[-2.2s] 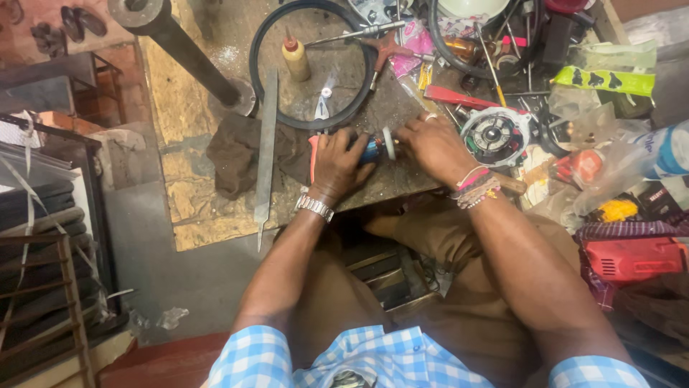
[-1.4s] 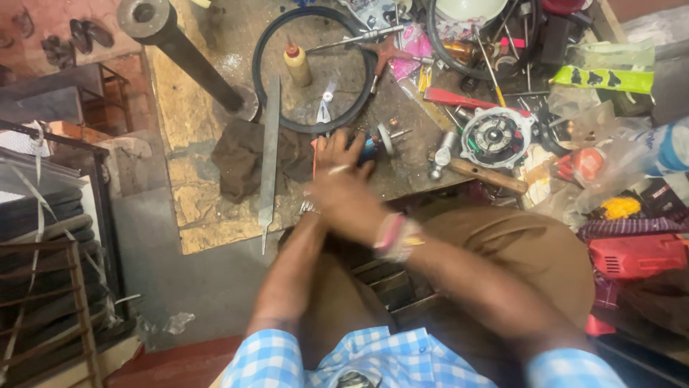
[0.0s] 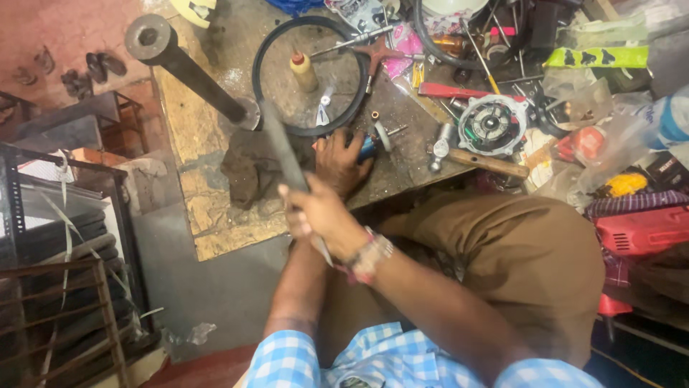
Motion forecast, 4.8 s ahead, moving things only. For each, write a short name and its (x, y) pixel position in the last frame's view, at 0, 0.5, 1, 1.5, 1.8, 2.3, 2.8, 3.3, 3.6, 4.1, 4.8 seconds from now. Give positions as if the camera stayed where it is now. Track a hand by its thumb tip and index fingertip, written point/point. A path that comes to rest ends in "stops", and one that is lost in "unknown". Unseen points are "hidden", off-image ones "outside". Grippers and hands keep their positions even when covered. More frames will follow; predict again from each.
long flat metal file: (294, 178) (420, 178) (421, 193) (413, 190) (402, 168) (437, 214) (419, 195) (409, 179) (432, 197) (418, 193) (427, 183)
right hand: (280, 190)/(282, 182) (431, 233)/(438, 193) (435, 245)/(436, 205) (427, 245)/(425, 204) (415, 218)/(414, 176) (433, 234)/(446, 216) (432, 240)/(431, 207) (420, 225)/(417, 189) (441, 240)/(441, 207) (432, 240)/(428, 203) (436, 233)/(437, 199)

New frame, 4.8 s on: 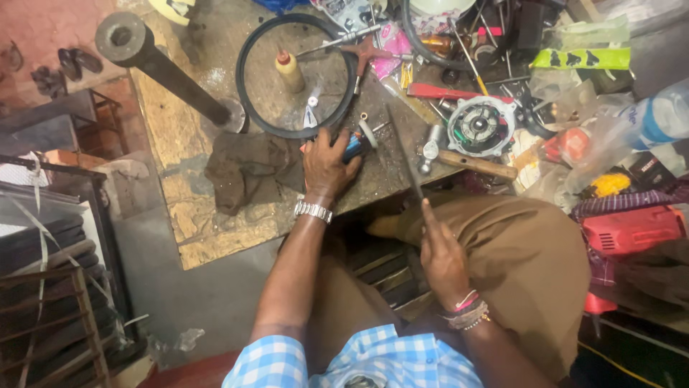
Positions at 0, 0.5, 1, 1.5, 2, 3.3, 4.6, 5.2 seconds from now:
long flat metal file: (416, 185) (393, 169) (412, 189) (396, 180) (403, 196) (416, 192) (401, 193) (395, 179)
right hand: (426, 235)/(426, 202) (407, 214)/(403, 178) (424, 235)/(424, 203) (405, 221)/(403, 188) (414, 235)/(412, 201) (428, 243)/(428, 213) (414, 233)/(412, 201) (406, 222)/(404, 191)

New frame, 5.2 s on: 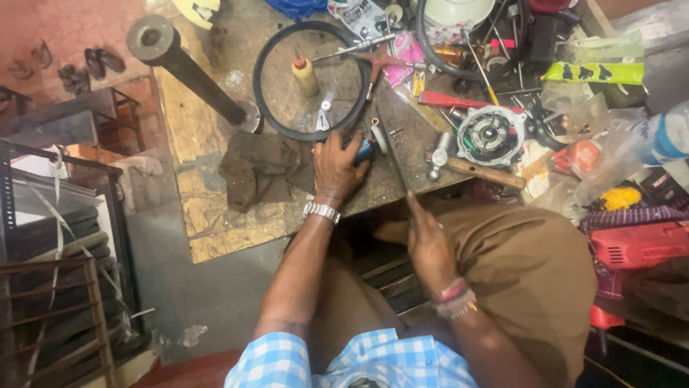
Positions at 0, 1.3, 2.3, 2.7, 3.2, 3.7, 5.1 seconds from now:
long flat metal file: (405, 183) (277, 179) stops
small dark piece of sandpaper: hidden hidden hidden (506, 91) (435, 91) (420, 124) (392, 136)
right hand: (414, 226)/(413, 195) (407, 140)/(400, 131) (544, 75)/(555, 70) (508, 95)/(513, 86) (447, 97)/(451, 88) (434, 113)/(425, 99) (405, 139)/(396, 136)

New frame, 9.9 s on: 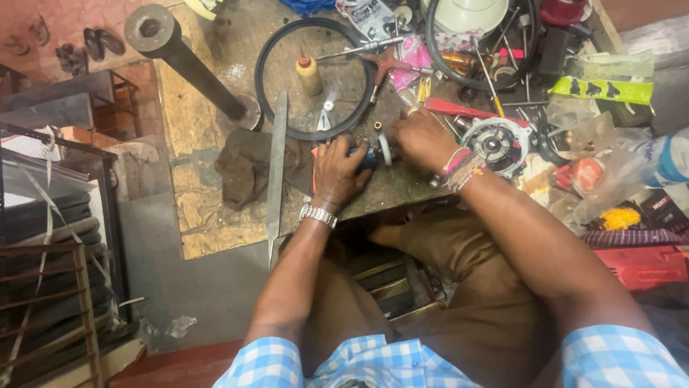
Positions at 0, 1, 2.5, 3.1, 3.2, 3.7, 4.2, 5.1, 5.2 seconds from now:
small brass bushing: (378, 125) (378, 125) (378, 125) (378, 125) (378, 125) (377, 126) (399, 124) (390, 146) (391, 145)
right hand: (400, 150)/(397, 140) (411, 137)/(414, 139) (397, 144)/(400, 138) (401, 145)/(403, 138) (404, 143)/(402, 136) (390, 123)/(376, 119) (404, 130)/(400, 110) (397, 159)/(387, 135) (399, 158)/(396, 140)

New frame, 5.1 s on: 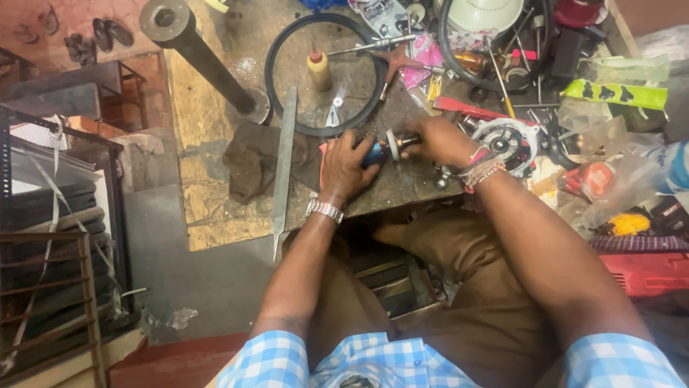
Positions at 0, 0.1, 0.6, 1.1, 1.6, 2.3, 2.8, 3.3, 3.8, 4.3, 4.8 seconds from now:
small brass bushing: (399, 142) (400, 141) (399, 142) (401, 142) (400, 141) (401, 142) (403, 141) hidden hidden hidden (430, 138)
small dark piece of sandpaper: (411, 139) (412, 140) hidden hidden hidden hidden hidden hidden hidden hidden (449, 121)
right hand: (406, 155)/(397, 131) (408, 154)/(406, 136) (405, 150)/(399, 133) (405, 149)/(402, 138) (406, 149)/(401, 138) (405, 150)/(402, 139) (409, 148)/(406, 135) (430, 124)/(435, 129) (418, 143)/(412, 137) (411, 132)/(409, 131) (461, 109)/(452, 96)

